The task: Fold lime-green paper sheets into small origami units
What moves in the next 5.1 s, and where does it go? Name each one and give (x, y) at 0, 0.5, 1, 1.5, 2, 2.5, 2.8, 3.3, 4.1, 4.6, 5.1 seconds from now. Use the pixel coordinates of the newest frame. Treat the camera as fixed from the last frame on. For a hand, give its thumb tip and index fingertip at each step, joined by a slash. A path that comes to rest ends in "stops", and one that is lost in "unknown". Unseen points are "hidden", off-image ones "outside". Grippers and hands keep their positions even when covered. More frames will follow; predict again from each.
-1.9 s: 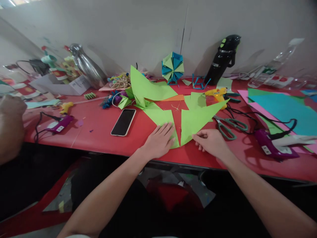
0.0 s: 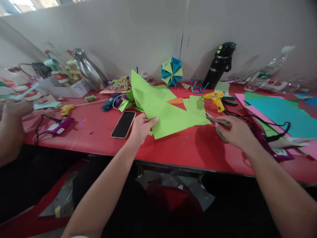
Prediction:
large lime-green paper sheet: (167, 118) (163, 108) (169, 113) (189, 122) (176, 123) (158, 104) (157, 103) (159, 104) stops
scissors with grey-green handles: (218, 122) (217, 128) (219, 123) (222, 116) (209, 119) (198, 139) (196, 139) stops
left hand: (160, 119)/(158, 115) (160, 119)/(154, 110) (168, 124)/(162, 115) (159, 121)/(167, 116) (165, 123)/(160, 128) (149, 111)/(146, 117) (147, 111)/(145, 116) (148, 111)/(146, 116) (150, 112)/(147, 117) stops
right hand: (215, 126)/(213, 122) (219, 133)/(227, 136) unknown

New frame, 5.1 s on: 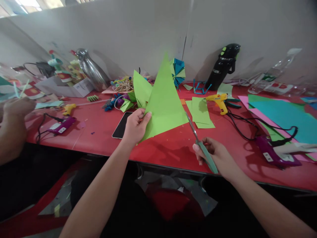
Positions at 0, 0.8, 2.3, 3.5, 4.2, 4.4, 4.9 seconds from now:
large lime-green paper sheet: (164, 106) (166, 108) (164, 106) (172, 115) stops
left hand: (153, 114)/(150, 119) (154, 115)/(150, 120) (153, 114)/(148, 120) (160, 119)/(156, 124) stops

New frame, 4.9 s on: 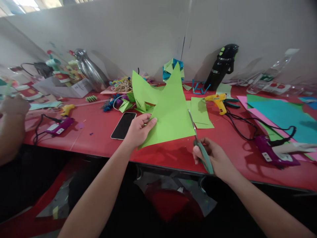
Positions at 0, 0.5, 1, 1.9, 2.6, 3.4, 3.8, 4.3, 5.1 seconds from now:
large lime-green paper sheet: (170, 116) (173, 118) (176, 121) (177, 122) (179, 123) (181, 129) (182, 129) (182, 129) (179, 158)
scissors with grey-green handles: (198, 140) (199, 141) (201, 142) (202, 142) (202, 142) (204, 141) (204, 141) (204, 142) (199, 140)
left hand: (159, 120)/(155, 125) (159, 121)/(156, 125) (161, 123)/(157, 127) (162, 124)/(156, 129) (163, 125)/(159, 130) (165, 129)/(160, 134) (165, 129)/(159, 135) (165, 129)/(158, 135) (178, 136)/(170, 141)
right hand: (192, 145)/(199, 149) (193, 145)/(198, 148) (194, 144)/(199, 149) (194, 144)/(200, 149) (193, 147)/(199, 147) (194, 149)/(202, 146) (193, 151)/(202, 147) (194, 148)/(202, 145) (188, 149)/(197, 143)

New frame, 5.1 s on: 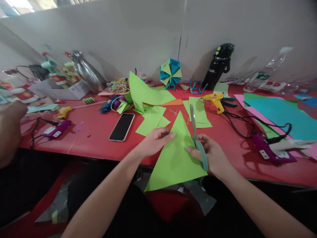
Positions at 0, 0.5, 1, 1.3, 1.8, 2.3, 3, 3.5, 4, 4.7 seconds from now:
large lime-green paper sheet: (177, 159) (165, 147) (168, 149) (170, 150) (170, 151) (170, 152) (168, 153) (170, 161) stops
scissors with grey-green handles: (197, 139) (193, 141) (189, 145) (193, 149) (194, 152) (195, 153) (191, 145) stops
left hand: (176, 136)/(168, 142) (159, 121)/(157, 128) (162, 122)/(162, 126) (164, 122)/(163, 127) (164, 123)/(164, 128) (164, 123)/(164, 127) (164, 123)/(164, 127) (170, 128)/(168, 133) stops
right hand: (186, 149)/(195, 143) (186, 147)/(195, 145) (187, 155)/(192, 151) (186, 155)/(190, 152) (186, 156)/(191, 153) (185, 158)/(192, 153) (189, 152)/(194, 151) (188, 156)/(193, 151) (187, 156)/(194, 150) (184, 156)/(193, 151)

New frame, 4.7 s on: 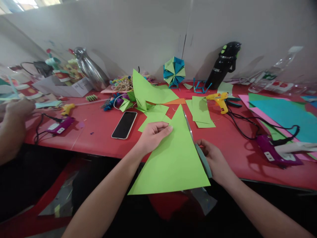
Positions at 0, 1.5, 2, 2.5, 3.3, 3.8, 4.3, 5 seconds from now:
large lime-green paper sheet: (173, 161) (176, 167) (175, 165) (170, 144) (182, 133) (175, 130) (182, 137) (180, 126)
scissors with grey-green handles: (197, 145) (198, 144) (204, 135) (214, 125) stops
left hand: (175, 128)/(173, 134) (180, 135)/(175, 143) (179, 134)/(173, 142) (165, 121)/(163, 127) (191, 160)/(175, 121) (157, 122)/(155, 125) (158, 121)/(159, 118) (151, 110)/(166, 112)
right hand: (187, 155)/(196, 150) (189, 154)/(197, 148) (195, 139)/(204, 141) (217, 127)/(223, 126) (192, 135)/(202, 145) (206, 130)/(215, 139) (205, 134)/(199, 126) (205, 136)/(195, 126)

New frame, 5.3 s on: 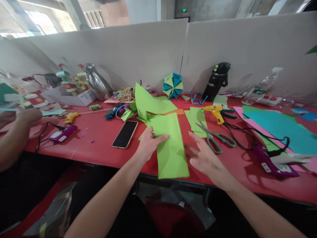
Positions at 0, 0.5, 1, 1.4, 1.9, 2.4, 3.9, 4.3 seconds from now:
large lime-green paper sheet: (170, 144) (187, 172) (185, 173) (186, 174) (186, 176) (186, 176) (179, 161) (179, 153)
left hand: (171, 136)/(166, 128) (186, 150)/(185, 146) (177, 142)/(175, 148) (177, 142)/(178, 146) (176, 142)/(177, 146) (176, 143)/(178, 145) (172, 132)/(171, 135) (171, 130)/(170, 133)
right hand: (189, 159)/(189, 133) (187, 152)/(185, 144) (184, 156)/(183, 148) (185, 156)/(184, 150) stops

